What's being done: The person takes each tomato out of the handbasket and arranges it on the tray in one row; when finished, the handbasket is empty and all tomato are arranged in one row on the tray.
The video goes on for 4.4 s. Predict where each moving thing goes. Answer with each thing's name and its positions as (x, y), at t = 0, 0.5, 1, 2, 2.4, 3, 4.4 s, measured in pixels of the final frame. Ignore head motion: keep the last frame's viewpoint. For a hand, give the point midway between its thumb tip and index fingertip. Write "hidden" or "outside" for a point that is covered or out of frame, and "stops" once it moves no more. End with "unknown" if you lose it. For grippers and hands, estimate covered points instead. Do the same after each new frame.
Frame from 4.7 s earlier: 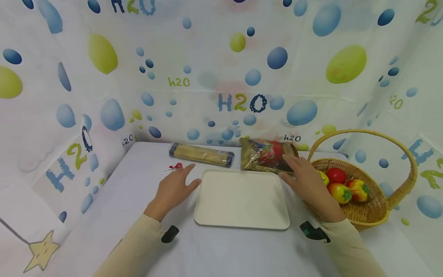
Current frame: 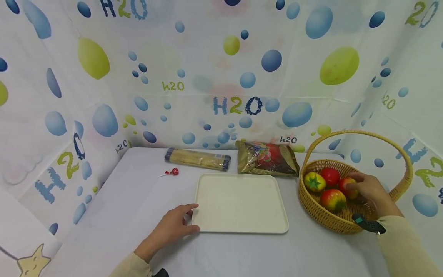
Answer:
red and yellow tomato: hidden (349, 185) (350, 177) (350, 168) (345, 168) (333, 169) (279, 163)

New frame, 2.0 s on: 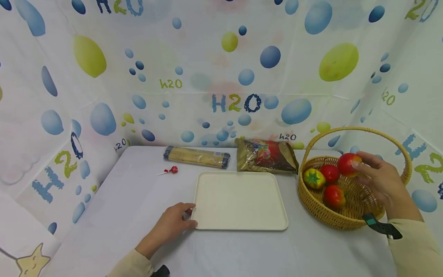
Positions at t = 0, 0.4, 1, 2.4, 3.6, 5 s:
red and yellow tomato: (350, 165) (344, 165) (333, 166) (278, 160) (228, 178) (204, 194)
right hand: (347, 157) (344, 158) (333, 158) (273, 155) (221, 175) (197, 193)

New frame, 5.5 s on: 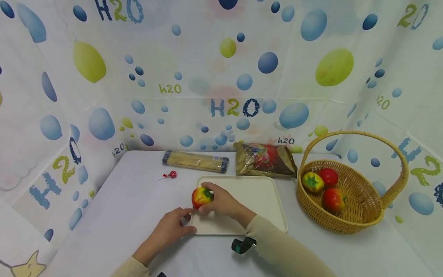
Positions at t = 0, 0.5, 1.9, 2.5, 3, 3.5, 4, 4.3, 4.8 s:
right hand: (194, 196) (193, 195) (239, 172) (298, 156) (321, 158) (342, 157) (344, 162) (342, 164) (339, 166)

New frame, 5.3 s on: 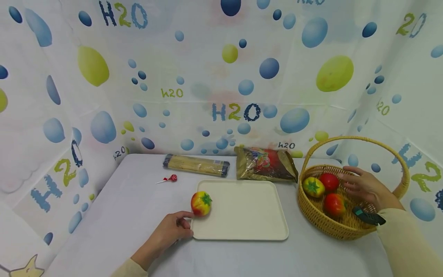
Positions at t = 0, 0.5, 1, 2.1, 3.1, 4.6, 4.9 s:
red and yellow tomato: (330, 182) (330, 182) (328, 183) (333, 182) (341, 170) (323, 172) (316, 171)
right hand: (335, 171) (333, 173) (327, 176) (329, 176) (342, 167) (325, 168) (317, 166)

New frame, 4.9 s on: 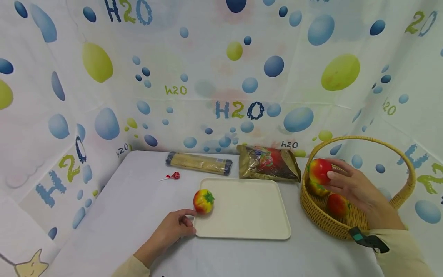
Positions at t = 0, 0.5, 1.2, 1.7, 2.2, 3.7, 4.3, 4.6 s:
red and yellow tomato: (320, 171) (303, 170) (278, 170) (262, 176) (251, 180) (226, 202) stops
right hand: (321, 166) (302, 165) (276, 164) (260, 169) (249, 173) (222, 195) stops

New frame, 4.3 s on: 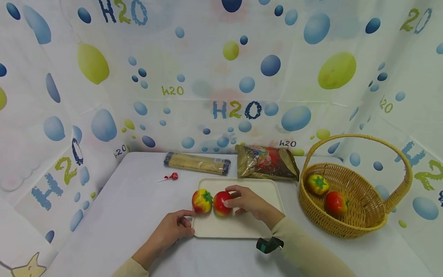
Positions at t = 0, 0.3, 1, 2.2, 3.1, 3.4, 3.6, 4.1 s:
right hand: (219, 196) (220, 196) (227, 191) (299, 175) (336, 167) (335, 167) (331, 168) (323, 171)

